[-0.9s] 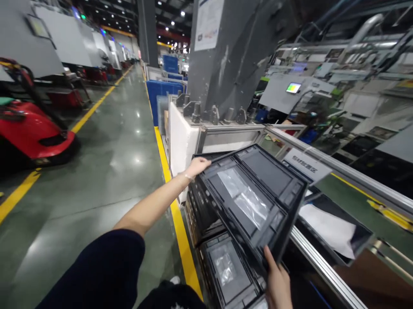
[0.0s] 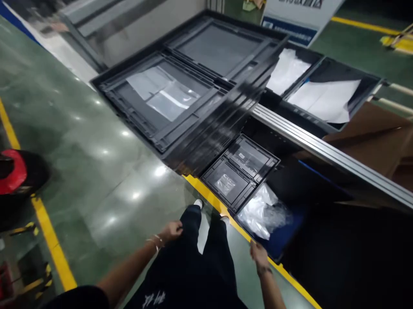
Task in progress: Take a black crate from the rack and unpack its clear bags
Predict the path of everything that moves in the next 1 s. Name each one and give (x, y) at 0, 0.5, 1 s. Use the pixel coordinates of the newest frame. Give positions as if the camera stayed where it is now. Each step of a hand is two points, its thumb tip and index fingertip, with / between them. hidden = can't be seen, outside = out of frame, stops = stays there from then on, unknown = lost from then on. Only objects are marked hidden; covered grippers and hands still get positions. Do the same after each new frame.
left hand: (181, 230)/(180, 232) (212, 206)/(213, 203) (211, 211)/(211, 210)
right hand: (251, 240)/(248, 248) (256, 252)/(254, 254) (250, 226)/(252, 230)

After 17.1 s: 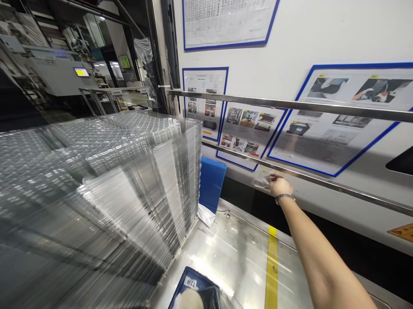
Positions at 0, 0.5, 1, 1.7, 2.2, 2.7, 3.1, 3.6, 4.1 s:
small white label: (268, 179) (261, 183) hidden outside outside outside outside hidden hidden

